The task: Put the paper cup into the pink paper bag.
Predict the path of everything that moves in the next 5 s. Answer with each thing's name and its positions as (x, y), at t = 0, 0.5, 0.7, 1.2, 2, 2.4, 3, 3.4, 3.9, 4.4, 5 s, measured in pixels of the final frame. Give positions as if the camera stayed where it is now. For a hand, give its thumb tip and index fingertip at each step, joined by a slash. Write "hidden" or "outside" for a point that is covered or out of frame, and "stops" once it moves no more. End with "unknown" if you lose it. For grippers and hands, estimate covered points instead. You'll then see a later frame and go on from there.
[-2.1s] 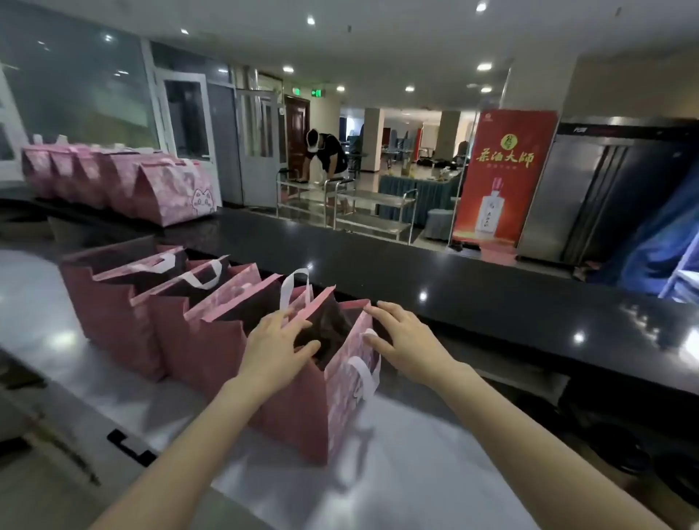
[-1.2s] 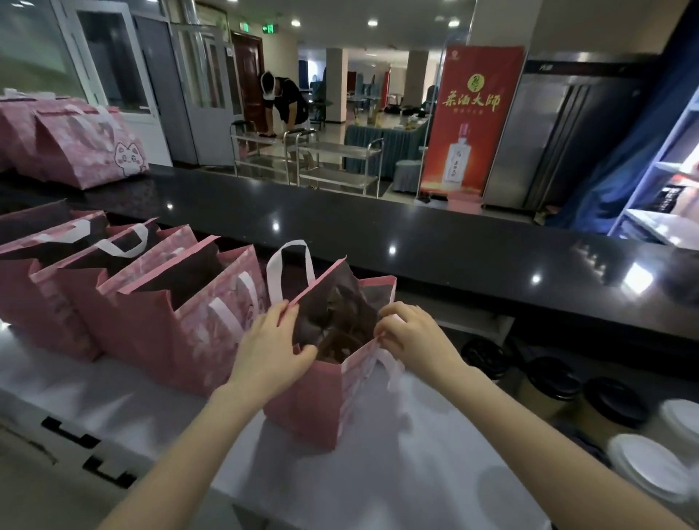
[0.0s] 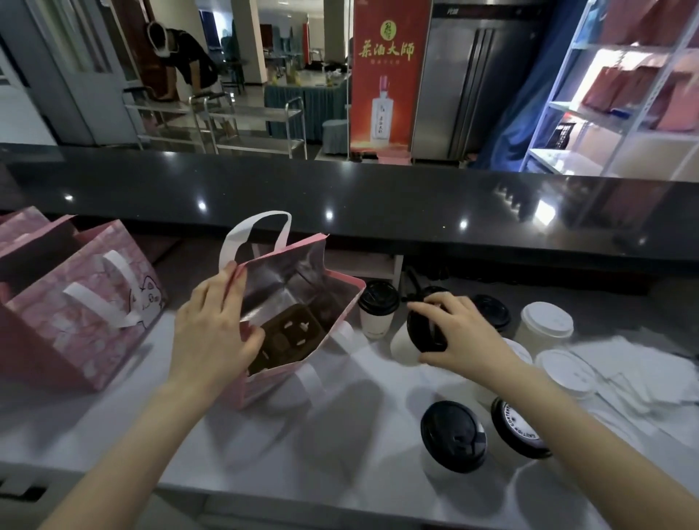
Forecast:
pink paper bag with white handles: (289, 322) (265, 332) (275, 327) (272, 319) (260, 313) (254, 312) (262, 305) (263, 307) (257, 317) (255, 314) (251, 309)
white paper cup with black lid: (421, 334) (286, 299) (267, 326) (243, 347) (247, 353) (247, 336) stops
white paper cup with black lid: (378, 308) (378, 308) (378, 308) (378, 308) (378, 308) (375, 308) (371, 308) (370, 294) (293, 269) (269, 316) (283, 322)
left hand: (256, 331)/(239, 274) (241, 332)/(229, 262) (233, 336)/(234, 259) (214, 337)/(222, 256) (207, 330)/(216, 253) (221, 318)/(205, 240) (228, 315)/(213, 237) (235, 315)/(216, 239) (231, 321)/(220, 241) (221, 318)/(218, 244) (213, 319)/(209, 241)
right hand: (420, 360)/(409, 304) (298, 321)/(282, 260) (277, 340)/(256, 291) (261, 366)/(231, 321) (259, 362)/(232, 328) (297, 301)/(294, 292) (365, 317)/(358, 279) (373, 314)/(362, 272) (310, 299)/(287, 242) (277, 311)/(244, 288) (292, 323)/(270, 296)

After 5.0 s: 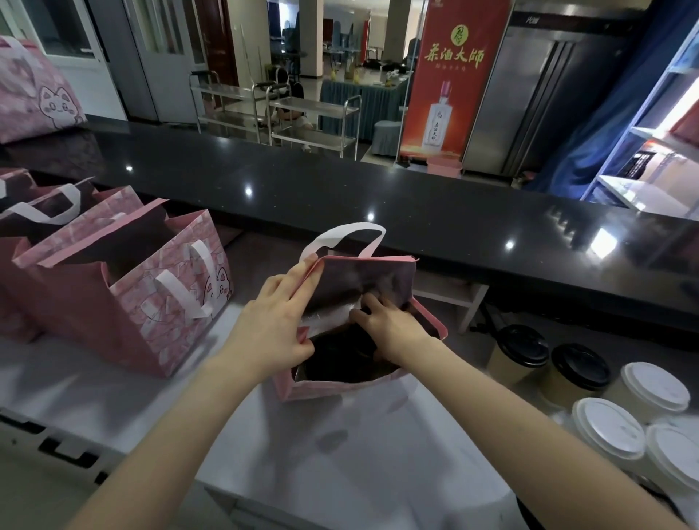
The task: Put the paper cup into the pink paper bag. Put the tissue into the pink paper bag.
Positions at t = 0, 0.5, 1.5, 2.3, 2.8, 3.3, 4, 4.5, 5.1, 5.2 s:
pink paper bag with white handles: (352, 333) (349, 331) (342, 328) (322, 319) stops
white paper cup with black lid: (365, 343) (362, 335) (365, 310) hidden hidden hidden hidden hidden hidden hidden
white tissue: hidden hidden hidden hidden hidden hidden outside outside (658, 438) (601, 438)
left hand: (309, 336)/(320, 255) (303, 324)/(314, 249) (314, 292)/(307, 259) (484, 323)/(490, 306) outside outside outside outside (629, 425)/(661, 411) (579, 424)/(597, 411)
right hand: (376, 347)/(354, 314) (363, 336)/(347, 311) (386, 307)/(382, 307) (548, 356)/(542, 345) outside outside outside outside (662, 417)/(659, 404) (609, 410)/(605, 404)

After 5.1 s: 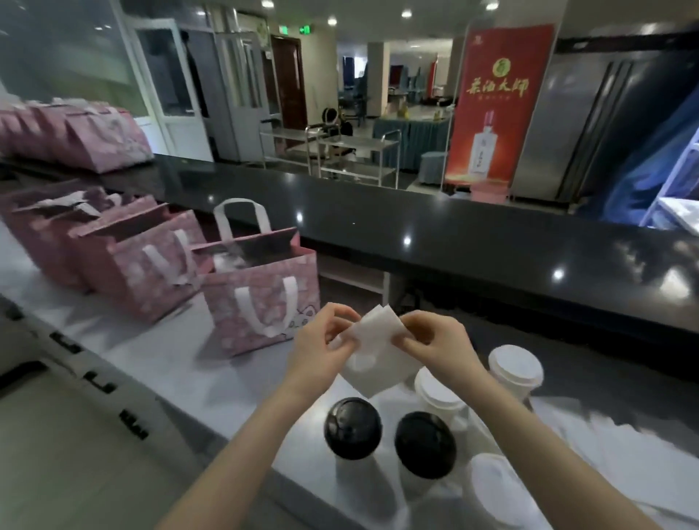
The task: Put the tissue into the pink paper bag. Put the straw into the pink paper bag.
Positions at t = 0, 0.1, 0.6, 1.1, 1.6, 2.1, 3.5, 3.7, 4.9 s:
pink paper bag with white handles: (262, 293) (262, 293) (262, 293) (275, 310) (264, 300) (255, 296) stops
white tissue: (377, 351) (325, 342) (250, 251) (253, 240) (248, 278) hidden hidden hidden hidden
wrapped black straw: hidden hidden hidden hidden hidden hidden outside outside (347, 387)
left hand: (358, 340)/(360, 322) (309, 328)/(307, 314) (202, 255)/(203, 248) (227, 279)/(224, 232) (222, 272)/(217, 227) (269, 246)/(265, 225) outside outside (321, 383)/(330, 378)
right hand: (395, 341)/(391, 330) (346, 328)/(343, 323) (268, 237)/(262, 232) (260, 220)/(261, 220) (243, 271)/(250, 269) (323, 268)/(324, 269) outside outside (373, 394)/(367, 386)

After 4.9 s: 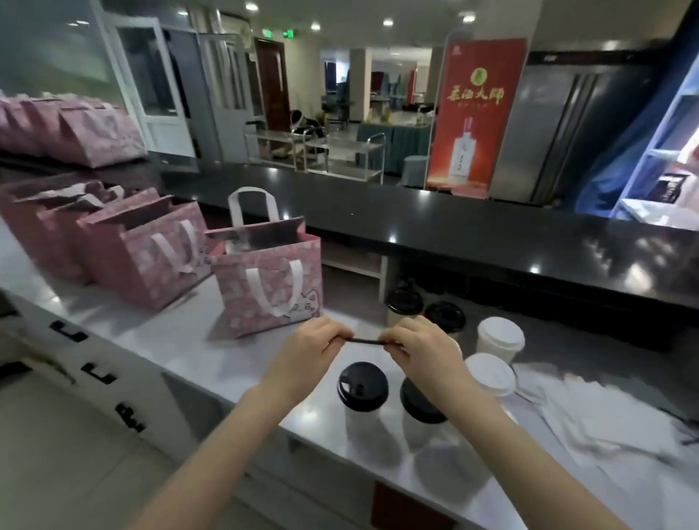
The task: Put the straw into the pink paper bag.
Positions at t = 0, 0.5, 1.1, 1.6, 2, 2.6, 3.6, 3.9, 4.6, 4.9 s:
pink paper bag with white handles: (268, 279) (268, 279) (260, 277) (263, 274) (264, 278) (262, 282) (262, 292) (260, 289) (261, 287) (249, 278)
wrapped black straw: (365, 341) (245, 222) (245, 247) hidden hidden hidden hidden hidden hidden hidden
left hand: (343, 338)/(350, 334) (213, 236)/(216, 229) (219, 261)/(222, 226) (232, 259)/(227, 215) (231, 256)/(233, 231) (223, 258)/(228, 247) (252, 255)/(253, 251) (258, 251)/(251, 250) (227, 256)/(225, 253) (215, 257)/(212, 256)
right hand: (388, 346)/(382, 340) (273, 231)/(268, 223) (272, 242)/(263, 242) (289, 257)/(281, 209) (287, 250)/(281, 225) (296, 250)/(292, 246) (279, 257)/(284, 256) (264, 255)/(271, 252) (306, 253)/(304, 252) (293, 240)/(300, 229)

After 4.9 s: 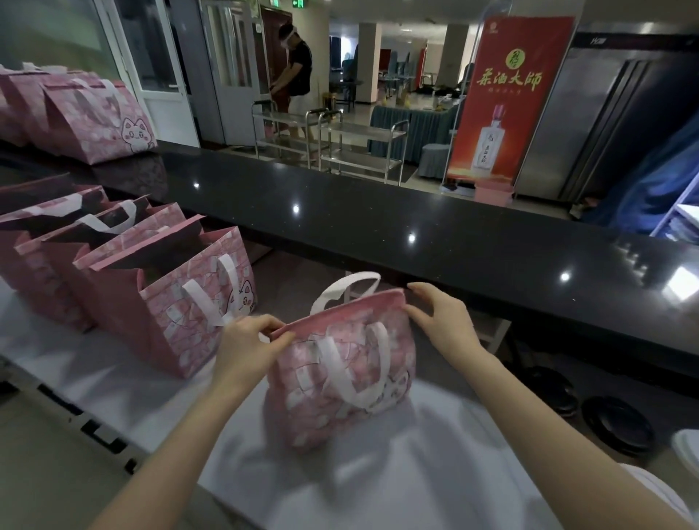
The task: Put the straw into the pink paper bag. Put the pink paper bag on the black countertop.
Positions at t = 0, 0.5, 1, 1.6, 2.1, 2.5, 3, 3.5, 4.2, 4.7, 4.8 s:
pink paper bag with white handles: (344, 369) (329, 375) (305, 362) (457, 219) (652, 258) (665, 235) stops
pink paper bag with white handles: (175, 298) (175, 298) (175, 298) (175, 298) (175, 298) (175, 298) (175, 298) (175, 298) (171, 292) (304, 357) (346, 373)
left hand: (291, 334)/(288, 333) (315, 431)/(285, 370) (280, 448)/(252, 383) (438, 280)/(402, 209) (619, 298)/(604, 237) (640, 275)/(620, 225) (550, 268)/(544, 237) (201, 263)/(196, 248) (127, 277)/(133, 258) (265, 321)/(281, 311) (307, 336)/(322, 325)
right hand: (403, 307)/(407, 286) (351, 425)/(380, 377) (312, 445)/(337, 378) (480, 294)/(534, 221) (679, 322)/outside (693, 291)/outside (608, 279)/(638, 243) (244, 284)/(250, 257) (204, 284)/(209, 272) (347, 340)/(344, 321) (390, 358)/(387, 338)

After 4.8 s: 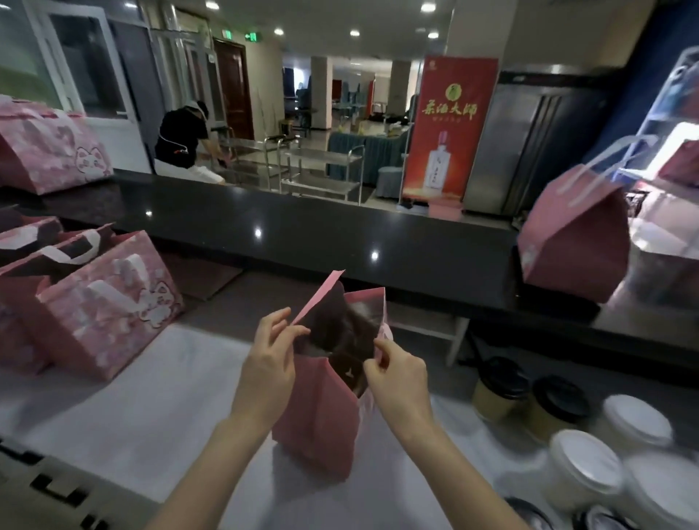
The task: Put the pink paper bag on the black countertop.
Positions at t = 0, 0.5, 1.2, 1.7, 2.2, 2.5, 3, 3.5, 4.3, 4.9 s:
pink paper bag with white handles: (331, 377) (370, 384) (363, 381) (365, 379) (380, 390) (401, 384) (396, 390) (393, 395) (383, 396) (375, 384)
white paper cup with black lid: (528, 516) (528, 516) outside (500, 448) (404, 357) (376, 409) (366, 406) (359, 396) (367, 405) (367, 405)
left hand: (293, 344)/(306, 333) (397, 371)/(388, 336) (377, 356)/(384, 348) (375, 352)/(368, 327) (370, 368)/(366, 309) (364, 395)/(371, 316) (351, 392)/(365, 318) (339, 384)/(357, 316) (377, 372)/(366, 307) (391, 381)/(372, 310)
right hand: (371, 357)/(366, 340) (468, 399)/(474, 356) outside/(491, 488) (510, 485)/(490, 406) (410, 382)/(403, 314) (383, 430)/(366, 373) (372, 423)/(356, 373) (364, 403)/(350, 361) (494, 392)/(486, 374) (571, 481)/(568, 423)

